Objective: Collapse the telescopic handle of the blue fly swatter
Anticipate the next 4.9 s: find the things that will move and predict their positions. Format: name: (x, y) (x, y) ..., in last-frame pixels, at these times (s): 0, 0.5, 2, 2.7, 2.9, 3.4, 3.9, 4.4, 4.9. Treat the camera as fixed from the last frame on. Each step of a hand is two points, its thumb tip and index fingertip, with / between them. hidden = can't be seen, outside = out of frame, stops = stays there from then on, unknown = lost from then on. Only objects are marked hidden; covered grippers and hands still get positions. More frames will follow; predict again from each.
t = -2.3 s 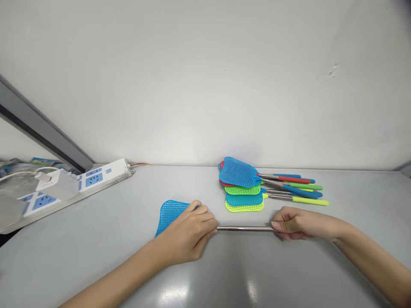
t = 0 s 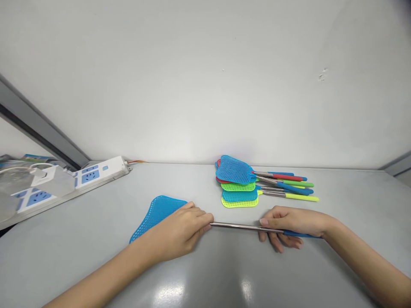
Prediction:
blue telescopic fly swatter: (220, 224) (216, 224) (215, 225) (216, 232) (218, 236) (220, 237) (220, 241) (221, 245) (228, 244)
left hand: (208, 226)/(204, 237) (213, 227)/(201, 234) (210, 227)/(196, 234) (212, 236)/(200, 240) (217, 240)/(206, 245) (218, 240)/(206, 246) (219, 244)/(206, 249) (222, 247)/(208, 252) (228, 248)/(215, 252)
right hand: (260, 222)/(264, 243) (267, 237)/(270, 234) (273, 233)/(267, 237) (269, 234)/(273, 251) (263, 238)/(270, 257) (263, 257)/(268, 244) (261, 259)/(272, 247) (262, 261)/(272, 249) (252, 260)/(261, 269)

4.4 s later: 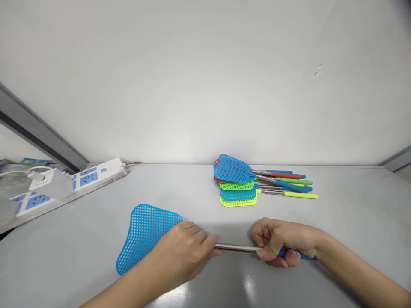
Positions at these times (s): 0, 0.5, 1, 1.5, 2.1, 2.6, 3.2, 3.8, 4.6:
blue telescopic fly swatter: (220, 246) (226, 245) (222, 234) (222, 235) (214, 219) (212, 221) (214, 228) (204, 214) (205, 218)
left hand: (220, 248)/(206, 253) (226, 249)/(214, 253) (221, 237)/(208, 242) (224, 240)/(209, 243) (215, 226)/(200, 231) (212, 224)/(198, 232) (216, 233)/(200, 235) (205, 216)/(193, 222) (207, 222)/(192, 226)
right hand: (261, 262)/(271, 249) (250, 261)/(260, 269) (254, 244)/(260, 244) (254, 249)/(261, 240) (263, 222)/(267, 226) (258, 220)/(273, 227) (260, 224)/(276, 242) (262, 204)/(277, 219) (261, 210)/(276, 229)

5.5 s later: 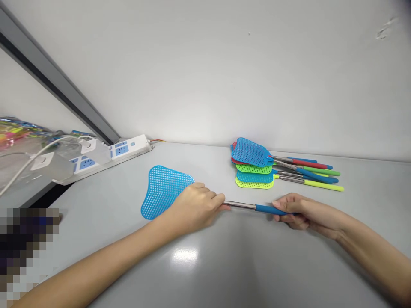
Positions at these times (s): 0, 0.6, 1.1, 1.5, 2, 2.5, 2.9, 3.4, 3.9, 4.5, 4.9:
blue telescopic fly swatter: (226, 203) (224, 197) (227, 203) (232, 211) (235, 216) (235, 213) (232, 207) (240, 197) (241, 207) (242, 212) (240, 215)
left hand: (230, 206)/(213, 208) (230, 201)/(214, 204) (233, 207)/(217, 210) (237, 213)/(221, 217) (238, 217)/(224, 224) (239, 216)/(226, 218) (235, 213)/(221, 212) (228, 209)/(225, 201) (230, 213)/(220, 218) (230, 215)/(223, 222) (232, 217)/(226, 223)
right hand: (271, 202)/(278, 222) (267, 206)/(269, 208) (269, 201)/(278, 221) (270, 206)/(281, 229) (270, 208)/(284, 232) (272, 219)/(270, 223) (273, 204)/(267, 207) (288, 191)/(288, 201) (286, 201)/(297, 211) (283, 199)/(292, 217) (275, 204)/(287, 223)

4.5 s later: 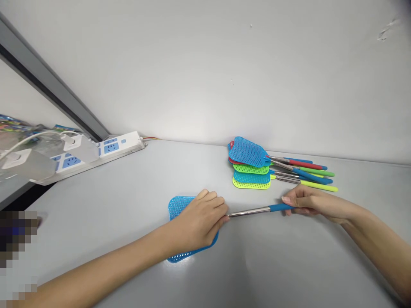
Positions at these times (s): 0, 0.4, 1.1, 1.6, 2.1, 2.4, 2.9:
blue telescopic fly swatter: (239, 214) (237, 217) (236, 216) (236, 216) (236, 215) (236, 212) (235, 206)
left hand: (226, 217)/(220, 224) (229, 219)/(222, 225) (229, 220)/(222, 226) (228, 218)/(220, 226) (228, 217)/(221, 224) (228, 215)/(220, 221) (227, 210)/(222, 215)
right hand: (280, 201)/(288, 219) (272, 205)/(284, 225) (271, 204)/(275, 226) (272, 204)/(275, 225) (272, 203)/(273, 225) (274, 212)/(270, 215) (272, 204)/(278, 216)

